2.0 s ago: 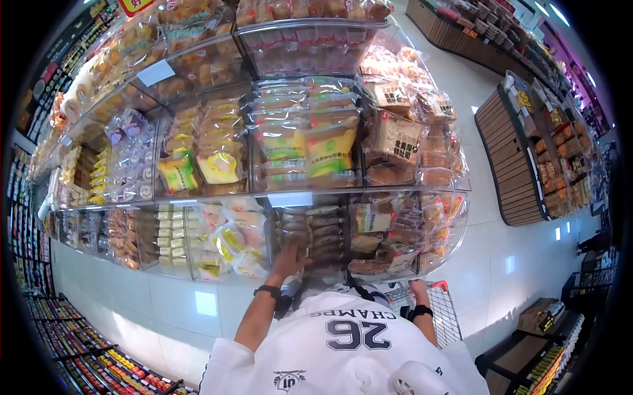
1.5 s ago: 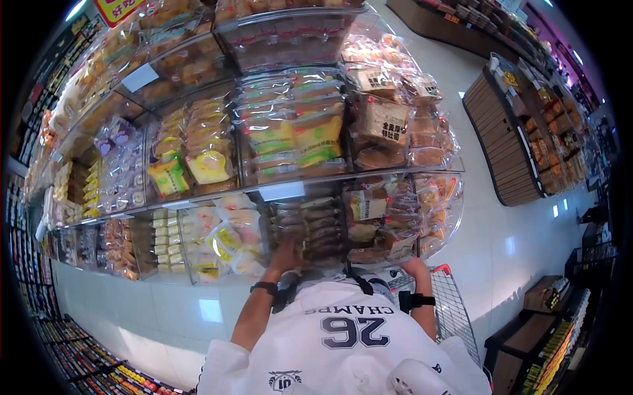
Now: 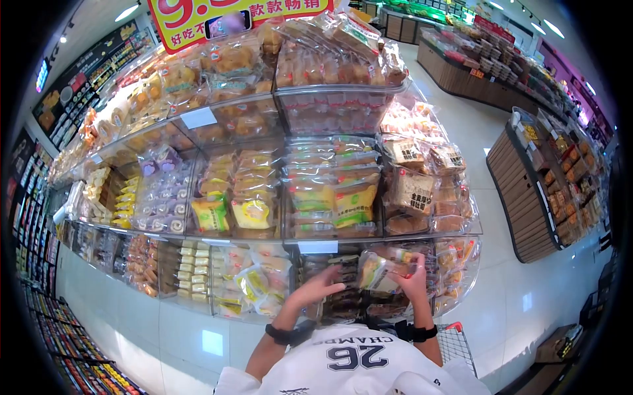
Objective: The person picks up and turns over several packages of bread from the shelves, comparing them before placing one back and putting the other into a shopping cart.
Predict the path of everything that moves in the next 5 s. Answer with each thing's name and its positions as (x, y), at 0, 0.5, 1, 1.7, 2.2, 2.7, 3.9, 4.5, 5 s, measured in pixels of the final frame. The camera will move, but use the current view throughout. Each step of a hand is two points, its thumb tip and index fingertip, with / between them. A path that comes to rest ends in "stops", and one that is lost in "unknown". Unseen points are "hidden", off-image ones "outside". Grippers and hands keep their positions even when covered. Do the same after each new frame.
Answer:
clear bread package with cream and green label: (384, 270) (371, 278) (375, 277) (365, 275) (365, 275) (362, 276) (360, 255) stops
left hand: (342, 287)/(340, 269) (356, 280)/(350, 247) (367, 286)/(359, 247) (360, 275)/(346, 243) (360, 272)/(346, 245) (356, 272)/(347, 252) (353, 252)/(347, 229) (356, 241)/(349, 217) (354, 249)/(348, 222)
right hand: (389, 274)/(409, 258) (380, 287)/(395, 259) (381, 285)/(400, 254) (372, 281)/(390, 246) (373, 281)/(390, 248) (371, 282)/(388, 251) (369, 261)/(384, 228) (371, 248)/(385, 220) (369, 257)/(384, 226)

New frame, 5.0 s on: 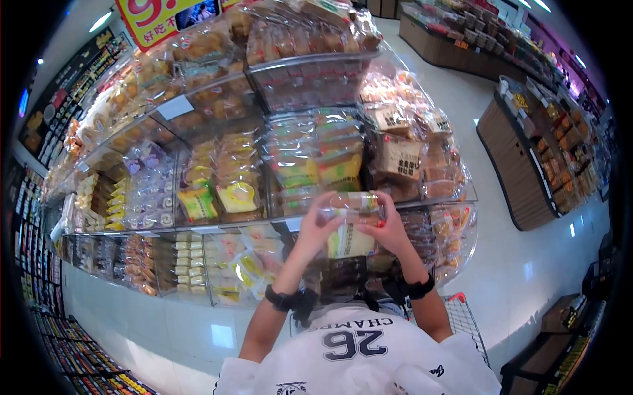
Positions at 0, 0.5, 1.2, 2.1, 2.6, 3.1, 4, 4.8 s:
clear bread package with cream and green label: (351, 222) (371, 174) (378, 98) (345, 255) (366, 271) stops
left hand: (341, 220)/(333, 193) (339, 217)/(321, 213) (409, 255)/(403, 241) (339, 254)/(341, 241) (325, 301)/(332, 291) (329, 300)/(337, 291) (330, 303)/(338, 295) (334, 298)/(343, 293)
right hand: (359, 227)/(372, 195) (380, 183)/(407, 163) (376, 111)/(402, 98) (331, 254)/(325, 238) (311, 302)/(311, 294) (315, 302)/(317, 294) (320, 302)/(324, 292) (316, 295)/(326, 285)

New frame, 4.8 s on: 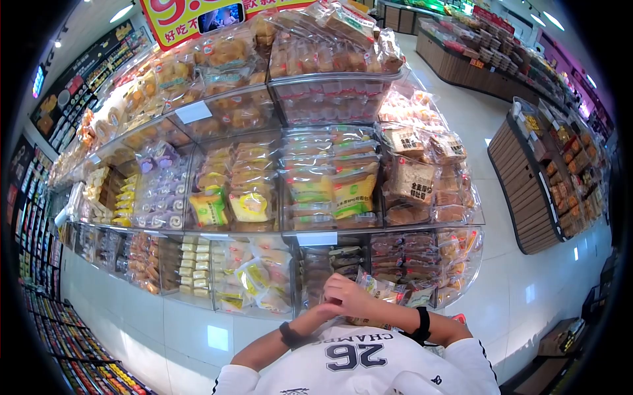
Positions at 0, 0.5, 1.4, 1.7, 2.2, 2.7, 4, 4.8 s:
clear bread package with cream and green label: (373, 293) (374, 292) (373, 292) (369, 298) (348, 257) (353, 258) (363, 260) (372, 271)
left hand: (338, 314)/(347, 309) (339, 316)/(347, 310) (341, 320)/(347, 312) (356, 300)/(361, 289) (343, 268)/(333, 245) (347, 270)/(335, 242) (355, 279)/(344, 241) (343, 264)/(340, 238)
right hand: (322, 310)/(332, 301) (323, 312)/(327, 304) (324, 310)/(330, 301) (340, 297)/(342, 292) (376, 262)/(396, 228) (370, 264)/(375, 232) (384, 260)/(404, 226) (380, 268)/(381, 247)

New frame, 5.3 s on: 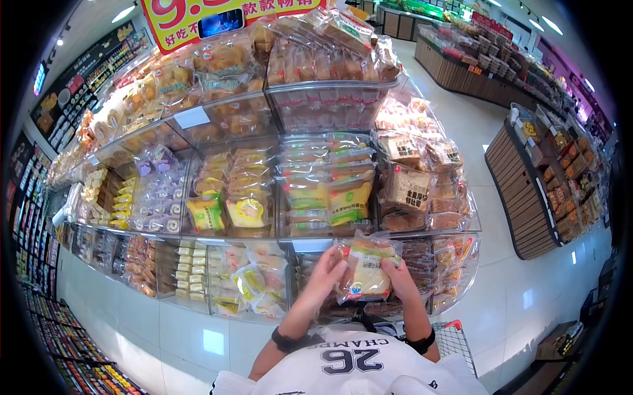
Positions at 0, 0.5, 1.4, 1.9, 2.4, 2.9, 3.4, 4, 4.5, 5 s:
clear bread package with cream and green label: (367, 270) (359, 268) (360, 271) (360, 271) (359, 270) (359, 271) (361, 273) (373, 249) (341, 237) (315, 242)
left hand: (343, 262)/(339, 247) (333, 257)/(338, 248) (335, 261)/(338, 251) (331, 259)/(339, 261) (330, 259)/(338, 254) (331, 258)/(338, 253) (334, 259)/(338, 253) (334, 261)/(324, 253) (391, 317)/(399, 300) (387, 329)/(398, 315)
right hand: (382, 261)/(377, 253) (376, 261)/(369, 254) (375, 264)/(367, 257) (375, 265)/(367, 259) (376, 263)/(368, 258) (375, 264)/(367, 257) (376, 265)/(368, 257) (385, 246)/(385, 235) (349, 238)/(355, 216) (325, 244)/(333, 218)

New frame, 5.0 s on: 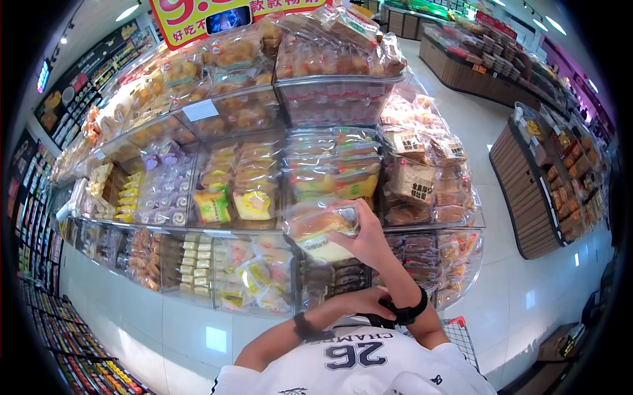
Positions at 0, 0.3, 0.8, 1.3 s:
clear bread package with cream and green label: (322, 230) (331, 240) (324, 247) (345, 234)
right hand: (332, 233)/(340, 206) (338, 240)/(344, 215) (339, 260)/(344, 235) (351, 244)/(367, 218)

